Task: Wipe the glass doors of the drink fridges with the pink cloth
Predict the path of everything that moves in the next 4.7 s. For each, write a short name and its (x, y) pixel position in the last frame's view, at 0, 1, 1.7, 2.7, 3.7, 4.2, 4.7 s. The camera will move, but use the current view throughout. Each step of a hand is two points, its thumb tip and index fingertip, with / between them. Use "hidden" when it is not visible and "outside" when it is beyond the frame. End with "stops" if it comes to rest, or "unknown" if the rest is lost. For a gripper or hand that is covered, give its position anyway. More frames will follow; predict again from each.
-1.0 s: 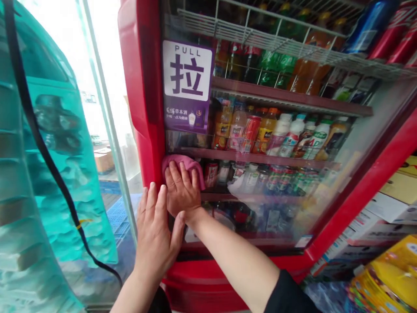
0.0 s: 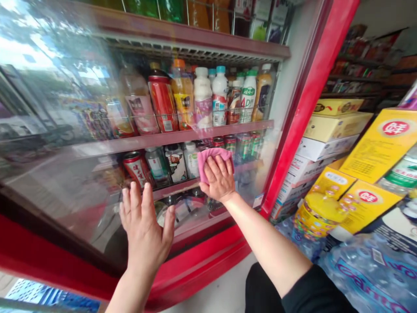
pink cloth: (215, 163) (177, 165) (262, 128) (212, 120) outside (1, 138) (16, 92)
left hand: (171, 208)/(147, 184) (158, 217)/(124, 190) (195, 210)/(179, 184) (143, 215)/(98, 185) (57, 187)/outside (63, 166)/(9, 117) (100, 130)/(47, 68)
right hand: (199, 183)/(200, 164) (167, 189)/(156, 171) (243, 147)/(251, 126) (187, 139)/(209, 113) (49, 187)/(13, 174) (87, 226)/(53, 217) (144, 257)/(122, 252)

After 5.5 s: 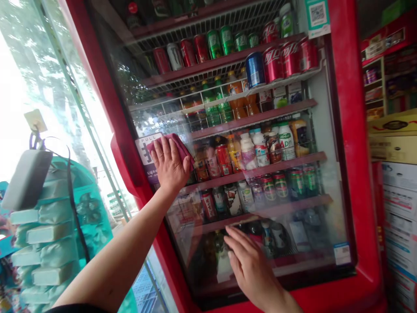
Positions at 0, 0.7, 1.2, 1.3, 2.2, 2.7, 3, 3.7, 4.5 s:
pink cloth: (169, 150) (166, 147) (222, 129) (221, 133) (190, 131) (240, 121) (210, 131) (238, 120) (211, 142)
left hand: (190, 157)/(172, 139) (187, 153)/(167, 132) (236, 141)/(229, 119) (232, 140)/(228, 118) (182, 149)/(174, 130) (226, 137)/(227, 116) (193, 147)/(196, 125) (224, 137)/(228, 112) (197, 162)/(198, 139)
right hand: (235, 252)/(222, 239) (211, 170)/(202, 155) (243, 157)/(235, 140) (245, 149)/(236, 133) (182, 149)/(174, 133) (229, 137)/(226, 118) (200, 149)/(194, 131) (227, 138)/(224, 119) (204, 160)/(197, 143)

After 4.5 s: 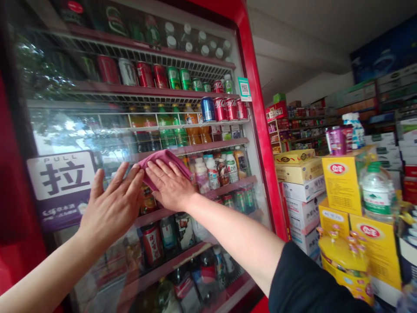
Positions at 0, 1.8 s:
pink cloth: (164, 169) (247, 236)
left hand: (144, 193)/(148, 167) (239, 246)/(228, 228)
right hand: (152, 189)/(146, 169) (255, 230)/(252, 233)

